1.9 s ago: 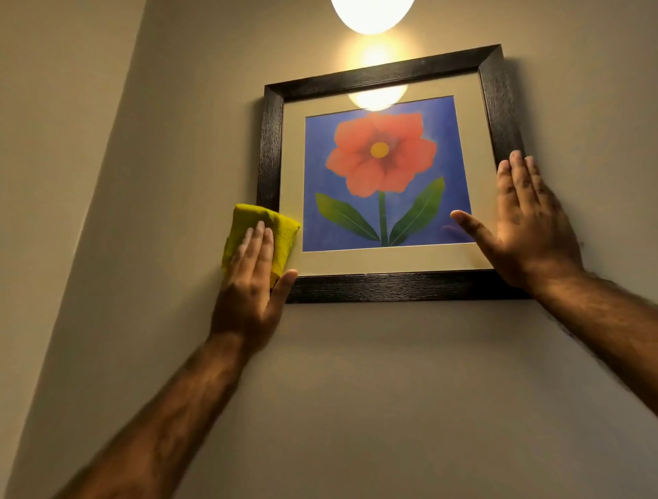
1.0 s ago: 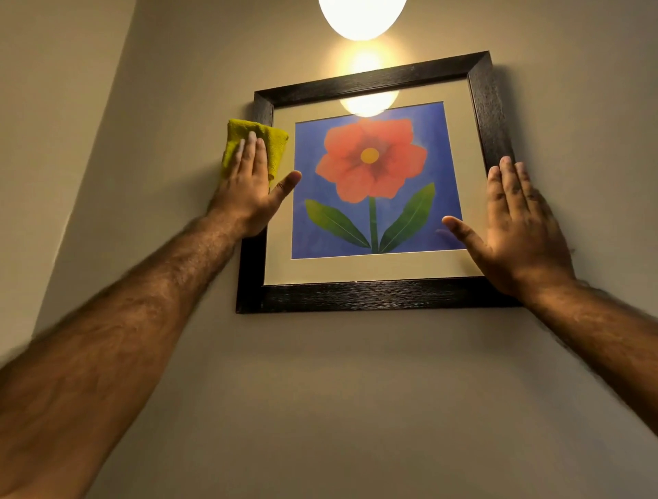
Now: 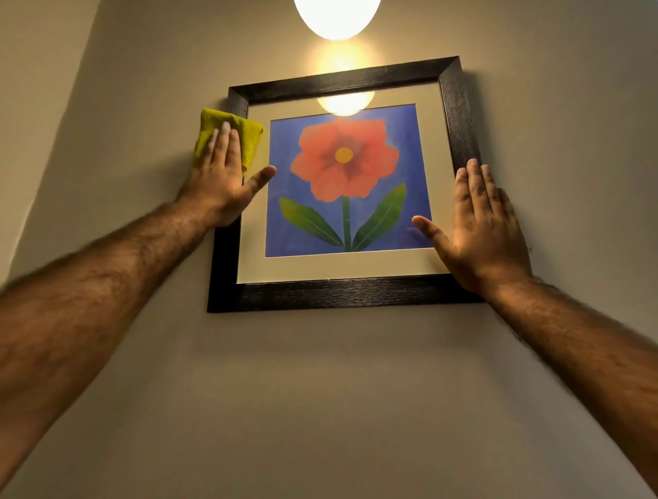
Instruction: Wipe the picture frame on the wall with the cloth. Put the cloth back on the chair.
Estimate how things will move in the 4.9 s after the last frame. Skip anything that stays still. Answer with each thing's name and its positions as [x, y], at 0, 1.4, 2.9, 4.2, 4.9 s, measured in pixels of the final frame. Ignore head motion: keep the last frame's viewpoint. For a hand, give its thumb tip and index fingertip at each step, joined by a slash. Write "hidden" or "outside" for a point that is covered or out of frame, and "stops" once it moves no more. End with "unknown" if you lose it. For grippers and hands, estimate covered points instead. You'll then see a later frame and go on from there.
folded yellow cloth: [228, 139] [226, 139] [225, 170] outside hidden
left hand: [270, 169]/[230, 134] [270, 170]/[229, 136] [223, 162]/[215, 129] outside unknown
right hand: [422, 218]/[470, 168] [422, 218]/[470, 167] [422, 218]/[470, 168] outside unknown

